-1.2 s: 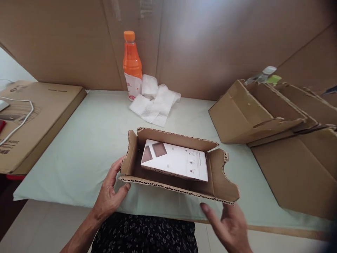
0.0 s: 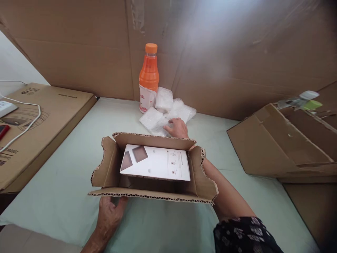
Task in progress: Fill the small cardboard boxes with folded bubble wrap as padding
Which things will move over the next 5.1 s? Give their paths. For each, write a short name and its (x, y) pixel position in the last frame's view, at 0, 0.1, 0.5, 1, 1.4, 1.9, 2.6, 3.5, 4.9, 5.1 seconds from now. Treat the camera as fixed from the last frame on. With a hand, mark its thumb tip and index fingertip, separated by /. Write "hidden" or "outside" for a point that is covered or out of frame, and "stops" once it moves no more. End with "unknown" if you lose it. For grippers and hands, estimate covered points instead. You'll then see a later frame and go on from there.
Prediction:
cardboard box with white carton: (155, 171) (156, 172) (150, 167) (148, 165) (169, 139) (173, 133) (178, 137) stops
bubble wrap strip: (166, 127) (163, 127) (220, 171) (245, 192) (245, 192) (245, 192) (206, 223) (206, 213) (205, 201) (206, 205)
left hand: (123, 192)/(119, 187) (124, 193)/(120, 191) (123, 190)/(118, 181) (123, 188)/(118, 178) (145, 155)/(141, 146) (148, 151)/(144, 141) (163, 232)/(170, 233) (172, 239)/(177, 224) (173, 235)/(186, 229) (176, 236)/(188, 236)
right hand: (166, 126)/(168, 124) (166, 123)/(167, 124) (236, 174)/(244, 181) (174, 193)/(175, 172) (181, 161)/(185, 155) (203, 162)/(199, 156) (218, 240)/(209, 234) outside/(211, 239) (199, 252)/(202, 238) (201, 251)/(196, 246)

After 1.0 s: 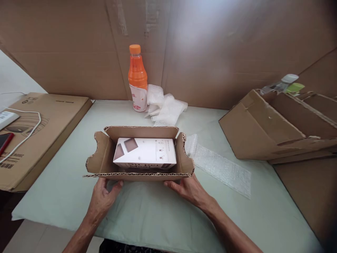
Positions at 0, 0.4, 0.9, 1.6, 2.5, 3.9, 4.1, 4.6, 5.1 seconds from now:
cardboard box with white carton: (141, 156) (160, 131) (161, 125) (164, 127) stops
bubble wrap strip: (220, 166) (220, 166) (220, 166) (195, 201) (194, 193) (195, 184) (195, 187) (196, 188) (191, 193)
left hand: (120, 178)/(115, 171) (138, 148)/(135, 141) (141, 145)/(138, 136) (157, 214)/(164, 214) (166, 219)/(171, 206) (168, 216)/(179, 210) (170, 216)/(181, 215) (176, 213)/(182, 203) (176, 213)/(181, 200)
right hand: (166, 179)/(167, 161) (173, 151)/(176, 145) (193, 150)/(190, 145) (205, 214)/(198, 211) (212, 231)/(199, 215) (190, 228)/(192, 215) (192, 227)/(187, 222) (193, 225)/(188, 216) (190, 227)/(186, 216)

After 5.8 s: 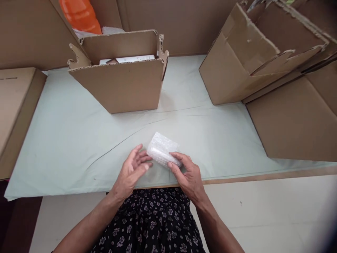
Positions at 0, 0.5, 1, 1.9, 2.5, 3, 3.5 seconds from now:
bubble wrap strip: (164, 150) (158, 161) (161, 166) (80, 6) (86, 62) (94, 69) (92, 66)
left hand: (148, 162)/(144, 144) (157, 169)/(153, 148) (153, 176)/(163, 170) (86, 79)/(84, 72) (86, 80)/(85, 73) (84, 78)/(85, 72) (91, 94)/(74, 76)
right hand: (169, 162)/(166, 155) (163, 169)/(167, 151) (166, 171)/(164, 153) (111, 4)/outside (90, 57)/(92, 65) (97, 64)/(102, 70) (174, 40)/(174, 21)

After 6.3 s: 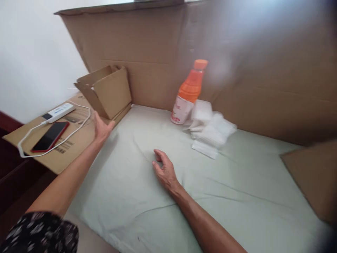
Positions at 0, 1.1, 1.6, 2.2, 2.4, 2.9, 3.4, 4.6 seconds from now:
cardboard box with red snack packets: (313, 179) outside outside (173, 209) (164, 176) (177, 163) (185, 161) (185, 161)
flat bubble wrap strip: (217, 132) (217, 132) (217, 132) (217, 132) (217, 132) (234, 148) outside outside
right hand: (153, 162)/(151, 150) outside outside (199, 240)/(199, 200) (208, 204)/(201, 177) (228, 157)/(224, 158) (265, 209)/(259, 192) (264, 213)/(249, 206)

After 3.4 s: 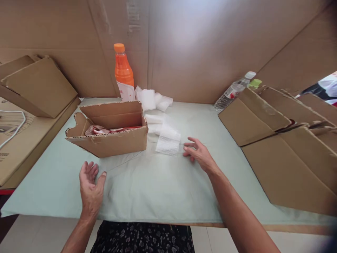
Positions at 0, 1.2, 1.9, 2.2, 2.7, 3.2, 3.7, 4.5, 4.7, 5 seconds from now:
long bubble wrap strip with curled end: hidden (156, 134) (141, 197) (142, 195) (143, 191) (143, 196) (143, 196) (154, 179) (153, 187) (170, 189)
partly rolled bubble wrap piece: hidden hidden (166, 159) (173, 121) stops
left hand: (107, 169)/(88, 160) (135, 159)/(136, 153) (133, 198)/(135, 187) (136, 202)/(137, 189) (137, 203)/(138, 195) (140, 206)/(142, 200) (140, 205)/(141, 200) (150, 192)/(150, 190) (148, 202)/(147, 201) (166, 210)/(166, 207)
right hand: (183, 146)/(185, 138) (167, 143)/(163, 143) (170, 153)/(165, 145) (160, 148)/(156, 137) (154, 159)/(150, 153) (151, 165)/(144, 161) (150, 158)/(148, 158) (180, 158)/(177, 152) (161, 155)/(161, 151) (177, 153)/(174, 151)

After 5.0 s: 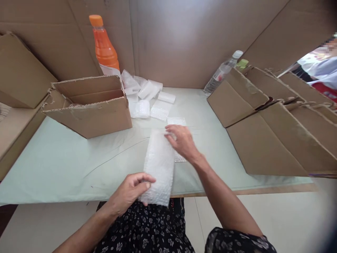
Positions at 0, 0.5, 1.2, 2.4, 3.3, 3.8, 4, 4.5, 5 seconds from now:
cardboard box with red snack packets: (91, 107) (91, 107) (91, 107) (91, 107) (91, 107) (91, 107) (91, 107) (94, 99) (93, 98)
flat bubble wrap strip: (177, 124) (177, 124) (179, 135) (175, 157) (168, 173) (151, 169) (160, 130) (119, 88) (105, 108)
long bubble wrap strip with curled end: (158, 167) (187, 164) (184, 147) (178, 159) (167, 173) (147, 168) (152, 127) (100, 80) (94, 103)
left hand: (154, 183)/(156, 182) (189, 181)/(185, 174) (178, 155)/(176, 144) (174, 171)/(180, 164) (165, 178)/(159, 151) (140, 178)/(143, 152) (96, 146)/(85, 121) (67, 122)/(68, 111) (68, 121)/(66, 108)
right hand: (166, 135)/(163, 134) (193, 139)/(191, 130) (190, 161)/(183, 157) (187, 170)/(180, 164) (170, 178)/(167, 164) (148, 166)/(147, 165) (154, 129)/(152, 125) (102, 78)/(106, 83) (96, 102)/(92, 104)

